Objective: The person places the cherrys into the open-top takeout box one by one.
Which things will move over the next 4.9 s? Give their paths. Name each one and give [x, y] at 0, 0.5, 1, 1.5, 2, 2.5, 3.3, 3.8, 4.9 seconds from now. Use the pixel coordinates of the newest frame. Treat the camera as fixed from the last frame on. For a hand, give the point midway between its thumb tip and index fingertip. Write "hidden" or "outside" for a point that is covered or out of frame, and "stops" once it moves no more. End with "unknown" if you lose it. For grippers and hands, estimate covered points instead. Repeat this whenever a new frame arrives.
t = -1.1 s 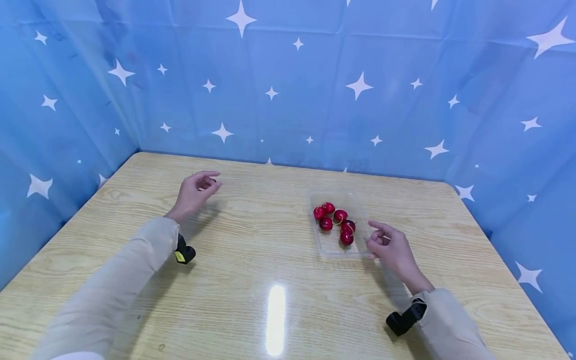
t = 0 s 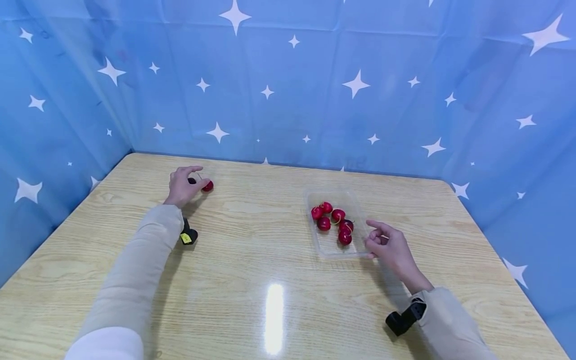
red cherry: [208, 186] [208, 186] [208, 186] [208, 186] [207, 186] [210, 187] [206, 188] [209, 186] [255, 203]
left hand: [211, 174] [206, 173] [206, 173] [210, 175] [208, 176] [208, 177] [211, 171] [218, 166] [260, 185]

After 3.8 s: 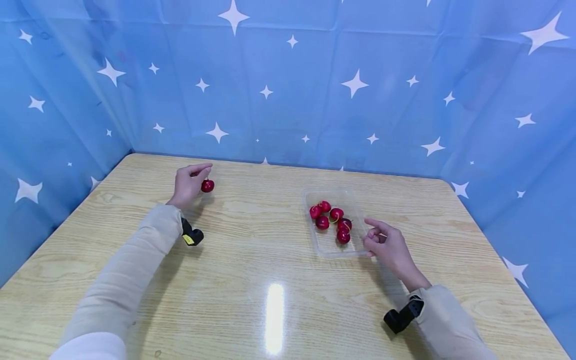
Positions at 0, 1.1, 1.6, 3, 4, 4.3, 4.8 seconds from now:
red cherry: [208, 186] [254, 203] [277, 225] [332, 232] stops
left hand: [217, 166] [259, 184] [280, 207] [345, 217] [347, 216] [348, 216] [348, 208]

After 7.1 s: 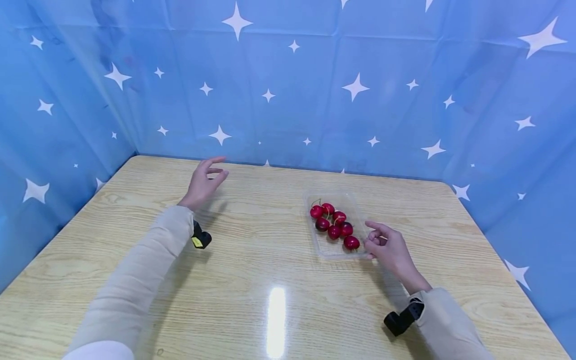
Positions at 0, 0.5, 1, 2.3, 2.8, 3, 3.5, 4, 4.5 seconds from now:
dark red cherry: [196, 188] [196, 188] [196, 188] hidden [200, 198] [202, 199] [207, 201] [220, 204] [236, 201]
left hand: [234, 165] [217, 171] [217, 181] [216, 186] [211, 184] [212, 184] [216, 187] [227, 188] [239, 186]

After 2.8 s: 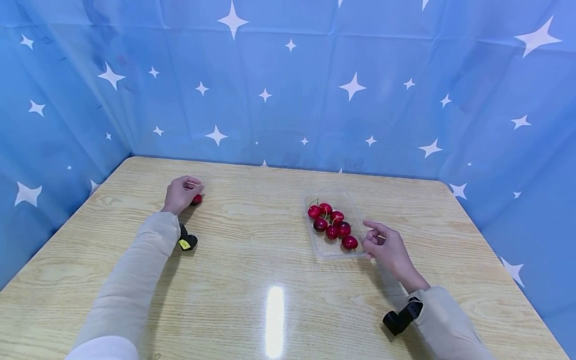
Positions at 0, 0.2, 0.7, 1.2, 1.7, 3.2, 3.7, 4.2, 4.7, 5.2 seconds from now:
dark red cherry: [196, 199] [198, 201] [203, 203] [217, 205] [232, 203] [299, 235] [323, 224] [329, 227] [328, 233] [337, 243]
left hand: [207, 185] [209, 185] [212, 188] [223, 189] [236, 186] [317, 220] [338, 206] [342, 211] [342, 217] [343, 225]

